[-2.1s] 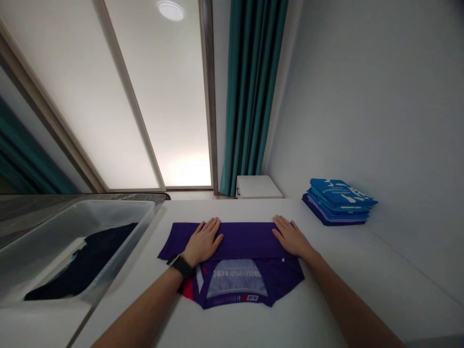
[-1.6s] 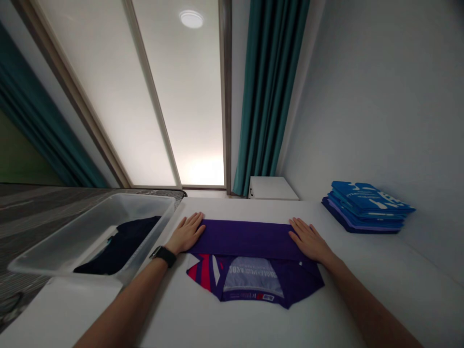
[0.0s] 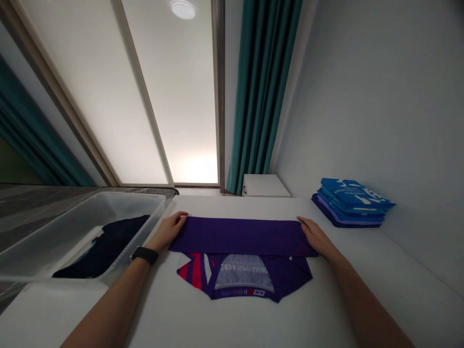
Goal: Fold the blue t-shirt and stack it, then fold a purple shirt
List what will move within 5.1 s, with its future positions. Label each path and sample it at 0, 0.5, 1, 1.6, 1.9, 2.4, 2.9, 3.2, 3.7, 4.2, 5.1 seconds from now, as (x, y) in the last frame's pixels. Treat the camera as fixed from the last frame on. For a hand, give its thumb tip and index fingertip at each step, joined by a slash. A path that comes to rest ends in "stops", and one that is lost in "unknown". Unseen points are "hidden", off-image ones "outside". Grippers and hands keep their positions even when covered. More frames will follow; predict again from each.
purple t-shirt: (244, 250) (244, 250) (244, 250) (244, 250) (240, 251) (241, 255) (240, 236) (239, 216) (242, 224) (241, 239) (243, 236)
left hand: (185, 217)/(188, 216) (186, 218)/(187, 215) (183, 224)/(186, 217) (187, 218)/(190, 211) (196, 220)/(200, 220) (188, 223)/(188, 223) (190, 209)/(191, 210) (191, 193)/(192, 194) (179, 218)/(181, 217) (175, 254)/(181, 251) (240, 241)/(243, 224)
right hand: (302, 225)/(295, 218) (298, 226)/(291, 219) (266, 242)/(262, 229) (281, 230)/(275, 222) (288, 224)/(281, 221) (292, 227)/(295, 228) (289, 211)/(287, 211) (290, 197)/(287, 195) (304, 222)/(300, 222) (312, 250)/(303, 247) (247, 236)/(245, 221)

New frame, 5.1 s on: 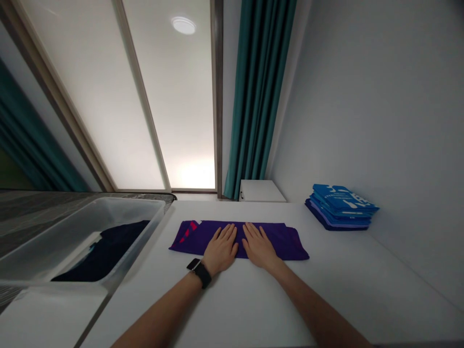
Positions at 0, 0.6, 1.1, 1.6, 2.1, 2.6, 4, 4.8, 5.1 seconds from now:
purple t-shirt: (240, 240) (240, 240) (240, 240) (240, 240) (240, 240) (240, 240) (242, 191) (236, 228) (237, 232)
left hand: (237, 244)/(240, 228) (204, 242)/(205, 228) (223, 242)/(223, 226) (236, 237)/(237, 224) (204, 234)/(205, 221) (202, 233)/(204, 222) (200, 195)/(202, 195) (192, 238)/(198, 237) (192, 243)/(198, 242)
right hand: (244, 239)/(242, 225) (268, 237)/(268, 224) (268, 236)/(269, 224) (268, 235)/(268, 224) (274, 235)/(275, 224) (291, 230)/(285, 223) (284, 196)/(280, 196) (290, 240)/(283, 238) (296, 245)/(285, 243)

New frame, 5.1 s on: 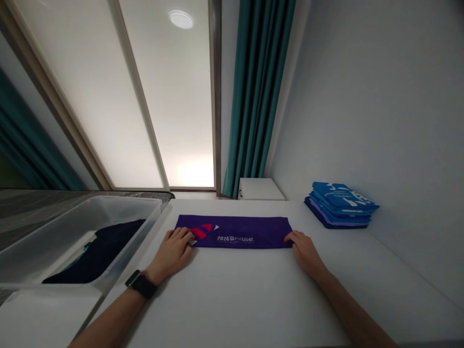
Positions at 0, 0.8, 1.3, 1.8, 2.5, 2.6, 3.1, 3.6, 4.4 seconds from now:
purple t-shirt: (236, 232) (235, 233) (235, 249) stops
left hand: (189, 244)/(195, 242) (220, 232)/(222, 220) (217, 248)/(221, 233) (216, 249)/(219, 234) (210, 239)/(213, 241) (211, 239)/(214, 242) (217, 247)/(219, 243) (216, 242)/(216, 243) (210, 241)/(212, 239)
right hand: (296, 245)/(284, 242) (253, 229)/(253, 218) (256, 245)/(255, 230) (257, 247)/(254, 234) (277, 231)/(270, 229) (270, 235)/(262, 233) (258, 242)/(258, 240) (259, 239)/(259, 242) (270, 239)/(270, 243)

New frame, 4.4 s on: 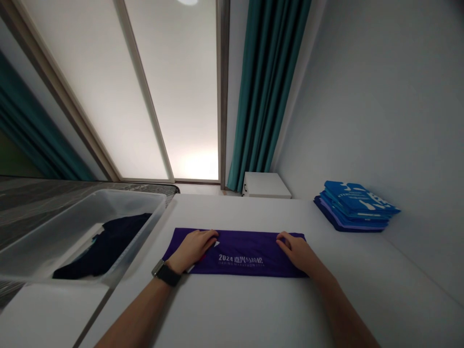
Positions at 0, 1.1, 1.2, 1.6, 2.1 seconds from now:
left hand: (215, 239)/(217, 237) (200, 235)/(203, 235) (198, 235)/(200, 235) (197, 233)/(198, 234) (202, 243)/(213, 235)

